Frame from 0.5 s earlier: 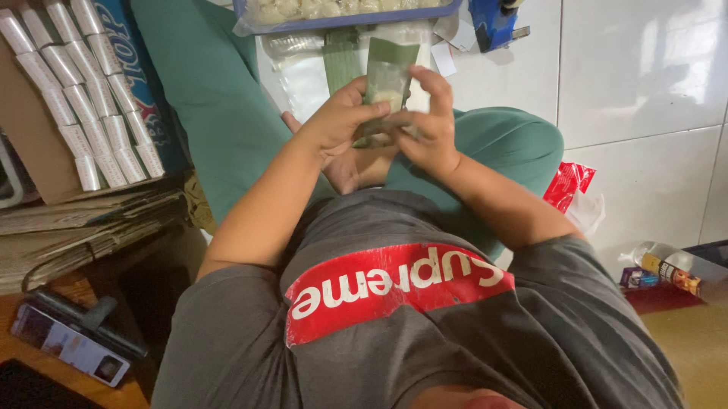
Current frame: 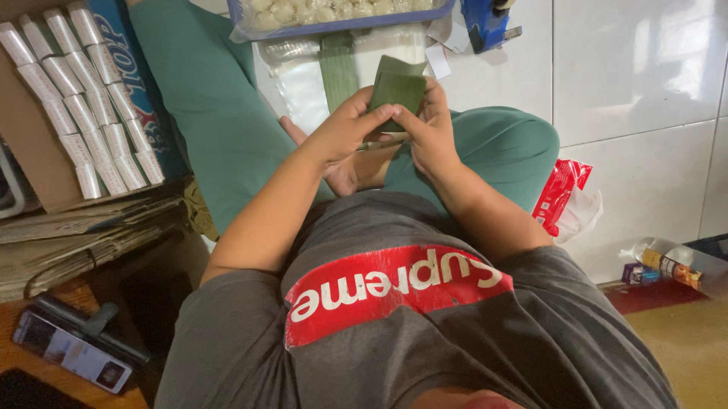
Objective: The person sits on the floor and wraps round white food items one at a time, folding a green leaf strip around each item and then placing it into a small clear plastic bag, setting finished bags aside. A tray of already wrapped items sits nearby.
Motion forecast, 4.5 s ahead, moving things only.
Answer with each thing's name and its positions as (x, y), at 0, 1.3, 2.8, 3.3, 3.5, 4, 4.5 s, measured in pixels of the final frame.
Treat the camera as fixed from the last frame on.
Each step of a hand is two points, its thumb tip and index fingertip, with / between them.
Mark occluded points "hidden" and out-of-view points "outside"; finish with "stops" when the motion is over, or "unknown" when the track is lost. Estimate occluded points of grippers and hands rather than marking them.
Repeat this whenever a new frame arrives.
green leaf wrap with white food item: (397, 93) (362, 108) (378, 104) (371, 105) (371, 105) (366, 105) (370, 93)
left hand: (387, 108)/(397, 95) (348, 101)/(360, 89) (296, 81)/(248, 50) (290, 70)/(280, 70) (289, 72)/(285, 66) (293, 91)/(281, 55) (361, 110)/(356, 79)
right hand: (397, 110)/(407, 88) (372, 134)/(366, 106) (386, 108)/(386, 95) (380, 109)/(380, 96) (380, 108)/(380, 96) (377, 106)/(371, 96) (380, 98)/(374, 83)

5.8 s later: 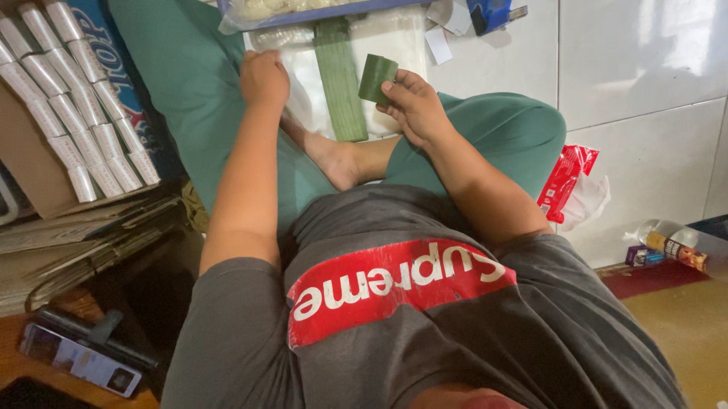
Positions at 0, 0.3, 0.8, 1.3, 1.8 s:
left hand: (279, 60)/(277, 58) (252, 50)/(247, 54) (243, 30)/(239, 19) (368, 94)/(364, 68) (369, 97)/(357, 73)

